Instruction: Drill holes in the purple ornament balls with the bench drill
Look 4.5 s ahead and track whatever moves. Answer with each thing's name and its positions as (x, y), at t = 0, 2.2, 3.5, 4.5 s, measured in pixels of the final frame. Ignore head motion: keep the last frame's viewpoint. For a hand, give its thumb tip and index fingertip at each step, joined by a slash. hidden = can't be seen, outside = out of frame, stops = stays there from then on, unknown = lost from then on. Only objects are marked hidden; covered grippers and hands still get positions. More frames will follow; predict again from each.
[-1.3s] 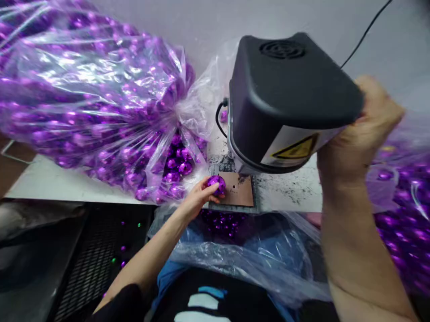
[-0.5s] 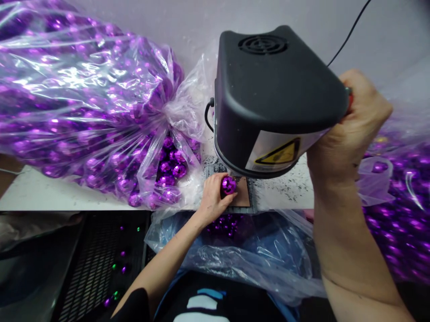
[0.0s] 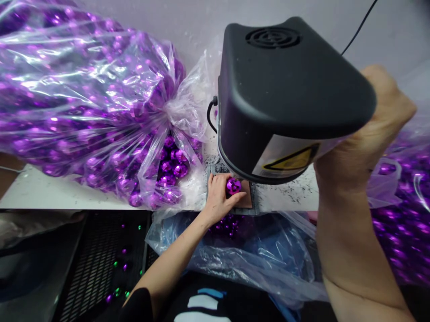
red-handled drill feed lever: hidden (311, 210) hidden (363, 100)
purple ornament ball: hidden hidden (188, 173) (228, 184)
left hand: (242, 192)/(236, 178) (242, 192)/(239, 180) (193, 177)/(188, 163) (235, 190)/(228, 174)
right hand: (340, 77)/(322, 107) (286, 195)/(285, 194) (324, 89)/(315, 107) (322, 80)/(324, 109)

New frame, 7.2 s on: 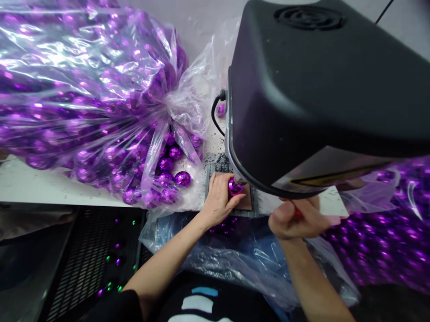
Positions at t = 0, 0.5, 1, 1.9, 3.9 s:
red-handled drill feed lever: (296, 213) hidden hidden hidden (356, 217)
purple ornament ball: (235, 188) (233, 197) hidden hidden hidden
purple ornament ball: (182, 180) (182, 180) (183, 180) (218, 196) (235, 188)
left hand: (243, 193)/(238, 179) (242, 206)/(238, 189) (190, 181)/(188, 172) (218, 195)/(221, 185) (242, 195)/(240, 182)
right hand: (284, 202)/(282, 196) outside/(360, 121) (406, 87)/(352, 114) (399, 63)/(354, 106) (322, 192)/(321, 192)

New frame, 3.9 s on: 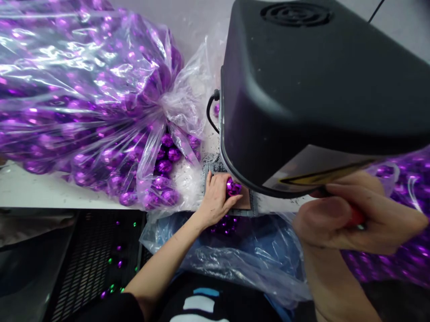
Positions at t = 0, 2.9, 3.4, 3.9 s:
purple ornament ball: hidden (185, 173) (201, 190) (224, 182)
left hand: (240, 194)/(238, 182) (192, 175)/(186, 169) (205, 195)/(201, 175) (227, 187)/(224, 172)
right hand: (317, 191)/(317, 190) (386, 70)/(343, 106) (381, 70)/(344, 103) (376, 59)/(349, 104)

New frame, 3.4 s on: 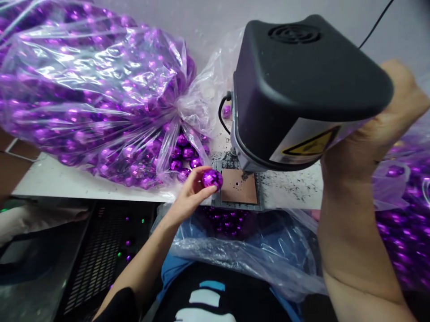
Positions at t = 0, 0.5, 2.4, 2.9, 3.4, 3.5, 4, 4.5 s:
red-handled drill feed lever: hidden hidden (331, 199) (318, 199) (344, 184) (350, 181) hidden hidden
purple ornament ball: (212, 181) (232, 177) (241, 182) (242, 182) (242, 182) (241, 181) hidden hidden
left hand: (216, 185)/(212, 169) (235, 181)/(232, 168) (249, 187)/(245, 177) (249, 187)/(245, 177) (248, 186)/(242, 173) (249, 186)/(242, 172) (246, 232)/(243, 205) (199, 167)/(195, 155)
right hand: (363, 72)/(340, 100) (359, 64)/(344, 100) (311, 189)/(312, 184) (302, 190)/(300, 188) unknown

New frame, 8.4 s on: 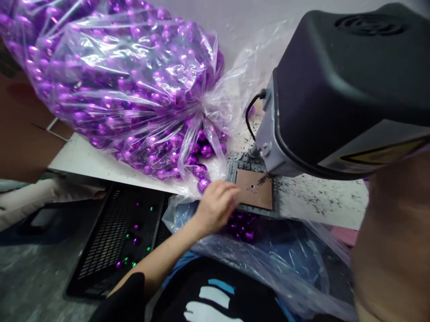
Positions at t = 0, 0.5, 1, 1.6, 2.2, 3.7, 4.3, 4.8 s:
red-handled drill feed lever: hidden hidden hidden outside outside hidden outside (411, 170)
purple ornament ball: (204, 185) (207, 182) (222, 176) (245, 179) (251, 176) (254, 182) (257, 184) (257, 184)
left hand: (240, 204)/(243, 189) (201, 189)/(209, 178) (229, 185)/(221, 161) (251, 184)/(246, 170) (255, 182)/(253, 171) (262, 189)/(258, 172) (263, 194)/(259, 176) (263, 193)/(260, 178)

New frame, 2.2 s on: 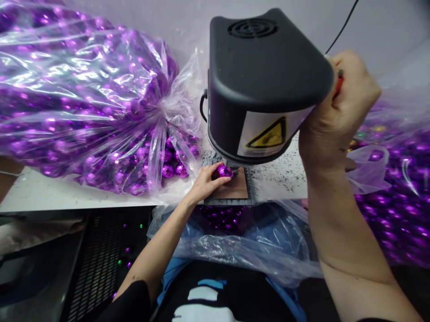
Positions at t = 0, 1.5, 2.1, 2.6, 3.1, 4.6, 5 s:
red-handled drill feed lever: (339, 84) hidden (338, 83) (314, 145) (299, 187) hidden hidden
left hand: (228, 177)/(225, 167) (235, 183)/(229, 167) (237, 187)/(230, 171) (236, 186)/(232, 172) (237, 186)/(232, 170) (226, 215)/(223, 189) (185, 172)/(189, 158)
right hand: (342, 62)/(308, 93) (322, 57)/(310, 90) (316, 58)/(312, 93) unknown

